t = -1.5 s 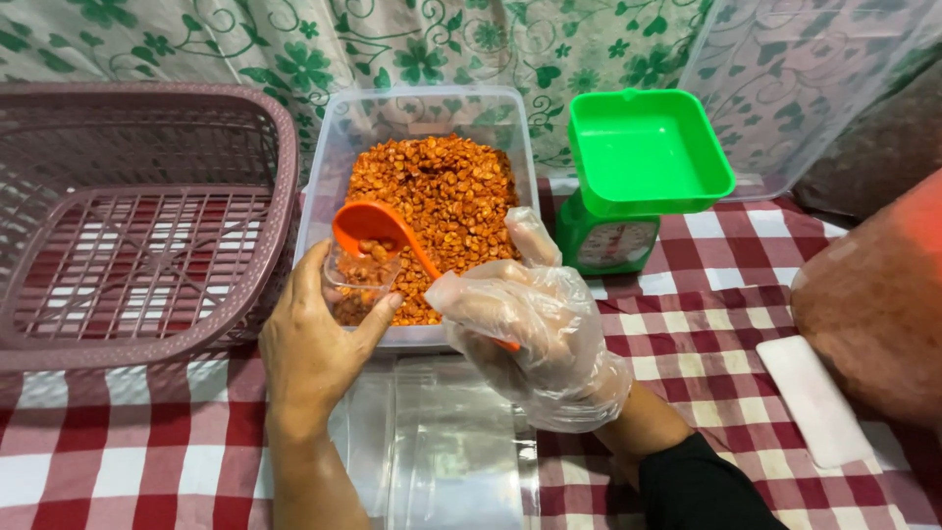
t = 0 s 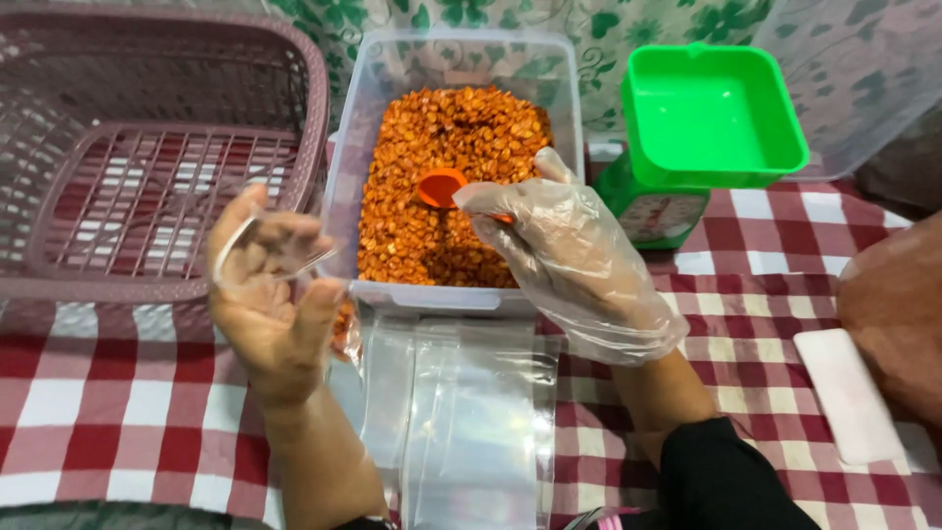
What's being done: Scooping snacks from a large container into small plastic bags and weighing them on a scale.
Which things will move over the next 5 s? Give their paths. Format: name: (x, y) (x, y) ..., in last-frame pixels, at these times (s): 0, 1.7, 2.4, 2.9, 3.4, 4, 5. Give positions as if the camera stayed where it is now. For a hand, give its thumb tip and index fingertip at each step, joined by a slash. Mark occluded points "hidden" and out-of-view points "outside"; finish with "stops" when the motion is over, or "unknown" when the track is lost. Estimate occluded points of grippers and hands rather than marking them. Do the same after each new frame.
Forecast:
orange plastic ladle: (456, 193) (449, 253) (494, 165) (419, 207) (417, 195) (462, 186) (474, 239)
small clear bag of snacks: (302, 283) (369, 248) (384, 243) (378, 243) (357, 258) (352, 240) (377, 242)
left hand: (333, 279)/(250, 194) (405, 250)/(332, 186) (417, 262)/(350, 191) (412, 259)/(340, 191) (401, 255)/(333, 184) (400, 257)/(317, 176) (415, 259)/(343, 183)
right hand: (474, 225)/(466, 206) (493, 225)/(468, 238) (593, 161)/(579, 159) (486, 287)/(453, 273) (514, 294)/(493, 281) (478, 201)/(472, 184) (510, 197)/(491, 208)

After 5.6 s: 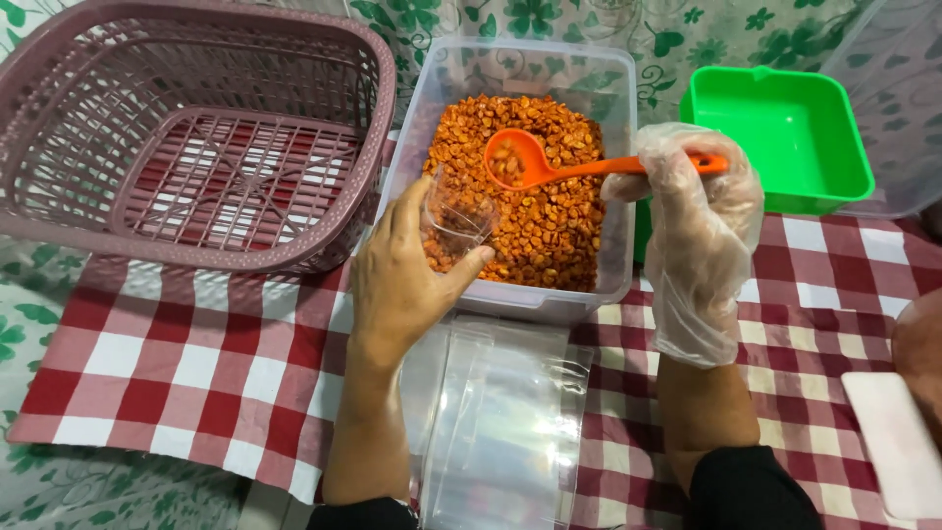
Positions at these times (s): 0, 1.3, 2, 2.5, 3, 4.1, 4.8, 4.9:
orange plastic ladle: (577, 169) (568, 164) (560, 258) (555, 226) (579, 179) (550, 169) (485, 247) (497, 245)
small clear bag of snacks: (453, 231) (410, 233) (436, 223) (440, 236) (459, 233) (362, 253) (412, 231) (419, 224)
left hand: (484, 253)/(424, 177) (452, 243)/(391, 168) (470, 241)/(401, 170) (478, 253)/(413, 178) (493, 254)/(425, 182) (373, 240)/(313, 164) (455, 237)/(376, 163) (464, 239)/(381, 163)
right hand: (659, 157)/(658, 154) (590, 191)/(568, 163) (581, 246)/(577, 244) (618, 179)/(601, 183) (667, 180)/(661, 190) (603, 201)/(588, 191) (523, 249)/(505, 243) (536, 241)/(519, 242)

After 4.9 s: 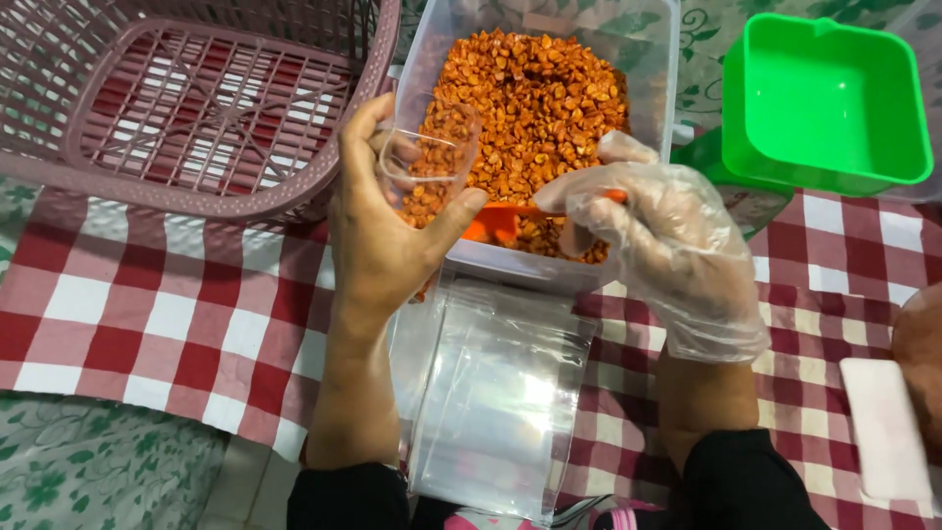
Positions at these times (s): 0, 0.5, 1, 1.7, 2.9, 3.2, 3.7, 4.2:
orange plastic ladle: (523, 212) (523, 220) (582, 225) (601, 226) (625, 131) (536, 167) (538, 163) (611, 139)
small clear bag of snacks: (427, 180) (449, 196) (451, 191) (452, 188) (467, 187) (460, 188) (446, 197) (388, 220)
left hand: (478, 200)/(384, 102) (484, 228)/(414, 124) (495, 221)/(422, 122) (491, 220)/(422, 124) (505, 225)/(437, 128) (495, 220)/(424, 119) (483, 211)/(407, 112) (401, 201)/(319, 100)
right hand: (571, 211)/(548, 211) (546, 222)/(551, 222) (632, 216)/(617, 216) (652, 222)/(645, 216) (728, 142)/(720, 143) (567, 230)/(565, 240) (577, 244)/(584, 235) (659, 152)/(615, 152)

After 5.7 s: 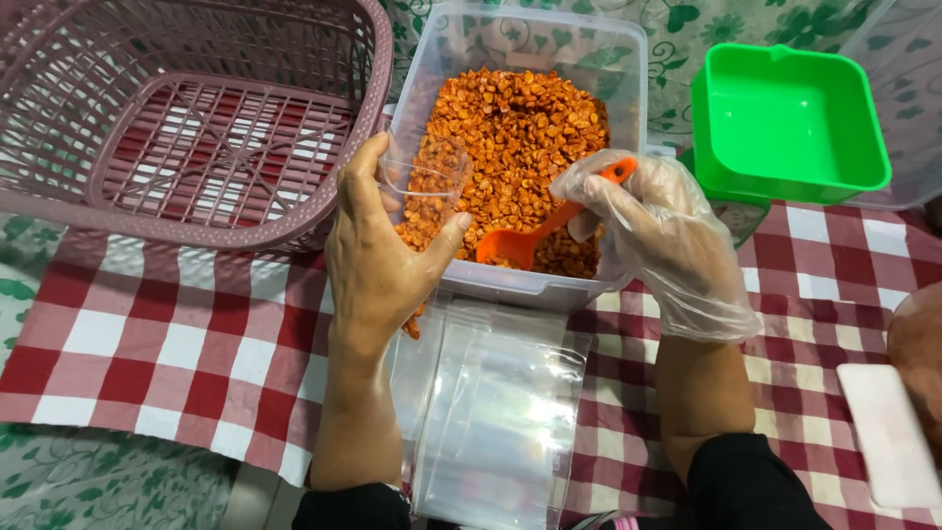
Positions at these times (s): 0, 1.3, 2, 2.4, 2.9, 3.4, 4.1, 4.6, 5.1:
orange plastic ladle: (551, 224) (518, 158) (590, 112) (570, 137) (544, 195) (540, 215) (542, 229) (583, 258) (671, 332)
small clear bag of snacks: (424, 206) (441, 208) (442, 210) (443, 208) (442, 204) (436, 204) (356, 247) (353, 237) (376, 240)
left hand: (459, 221)/(376, 135) (472, 234)/(401, 144) (473, 231)/(401, 144) (473, 232)/(401, 147) (471, 231)/(401, 144) (466, 227)/(395, 142) (326, 226)/(290, 133) (347, 221)/(238, 144) (368, 222)/(240, 166)
right hand: (584, 186)/(573, 189) (556, 244)/(549, 241) (602, 135)/(588, 119) (588, 145)/(576, 133) (625, 185)/(594, 177) (565, 211)/(550, 210) (597, 179)/(579, 190) (596, 254)/(600, 238) (664, 235)/(638, 215)

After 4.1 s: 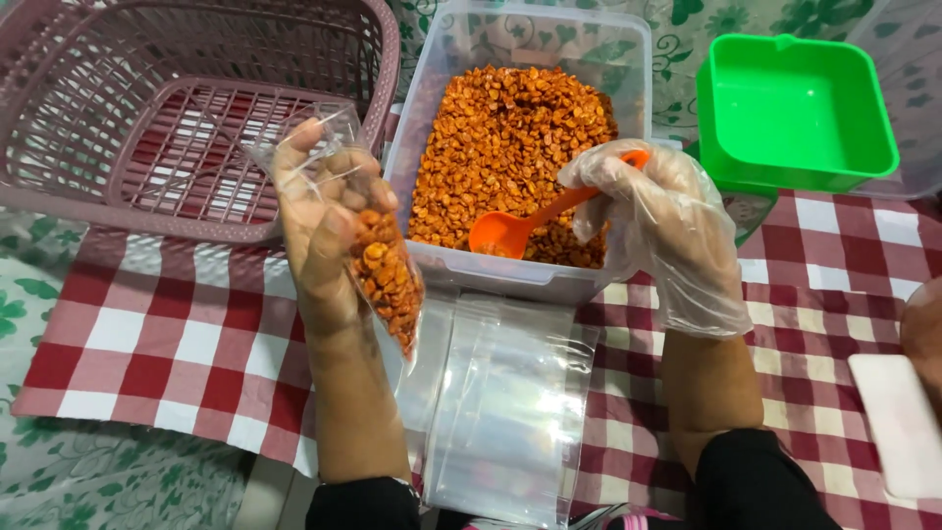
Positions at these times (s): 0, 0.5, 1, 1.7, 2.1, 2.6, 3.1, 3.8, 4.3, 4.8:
orange plastic ladle: (548, 213) (588, 242) (689, 323) stops
small clear bag of snacks: (365, 236) (362, 226) (384, 228) (766, 239) (804, 240) (788, 243) (788, 248) (801, 262) (787, 255) (796, 250)
left hand: (335, 215)/(299, 124) (356, 209)/(249, 135) (377, 211)/(252, 155) (805, 259)/(766, 83) (699, 269)/(723, 212) (635, 282)/(610, 270) (678, 306)/(663, 297) (643, 309)/(645, 302) (674, 306)/(655, 313) (670, 298)/(667, 289)
right hand: (603, 166)/(585, 177) (602, 240)/(606, 224) (670, 220)/(644, 201) (752, 358)/(750, 224) (740, 296)/(799, 187) (747, 306)/(839, 184) (778, 299)/(847, 213) (827, 293)/(848, 241) (782, 283)/(817, 231) (817, 285)/(835, 244)

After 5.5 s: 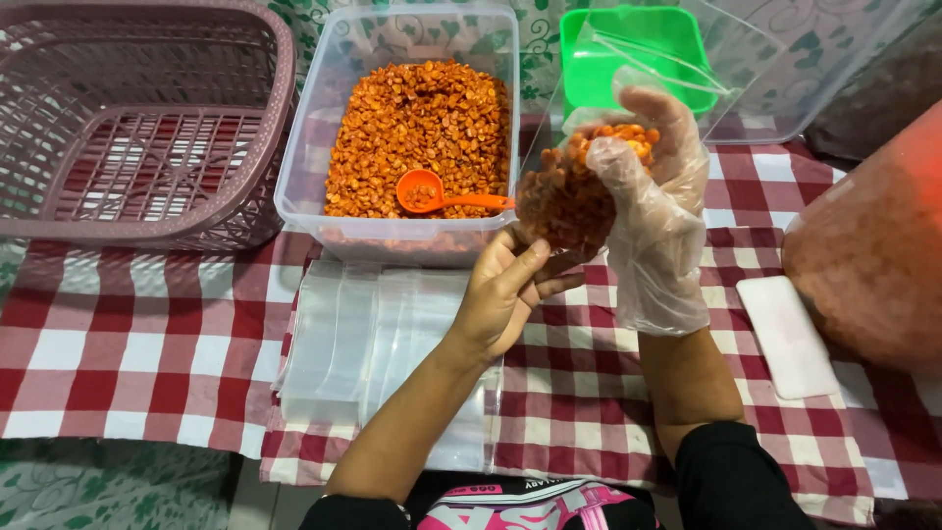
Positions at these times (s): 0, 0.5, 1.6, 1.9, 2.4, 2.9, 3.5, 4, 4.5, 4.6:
small clear bag of snacks: (592, 162) (579, 168) (592, 155) (596, 155) (671, 131) outside (624, 40) (624, 42) (644, 51) (644, 51)
left hand: (537, 245)/(547, 225) (546, 252)/(552, 219) (523, 213)/(564, 204) (524, 211)/(565, 205) (439, 129)/(440, 116) outside (577, 23)/(574, 19) (567, 30)/outside (367, 123)/(371, 101) (336, 147)/(334, 127)
right hand: (598, 154)/(626, 95) (577, 190)/(596, 115) (675, 161)/(613, 92) (691, 163)/(627, 90) (745, 106)/(683, 75) outside (665, 5)/outside (679, 16)/outside (566, 236)/(557, 209) (517, 257)/(504, 248)

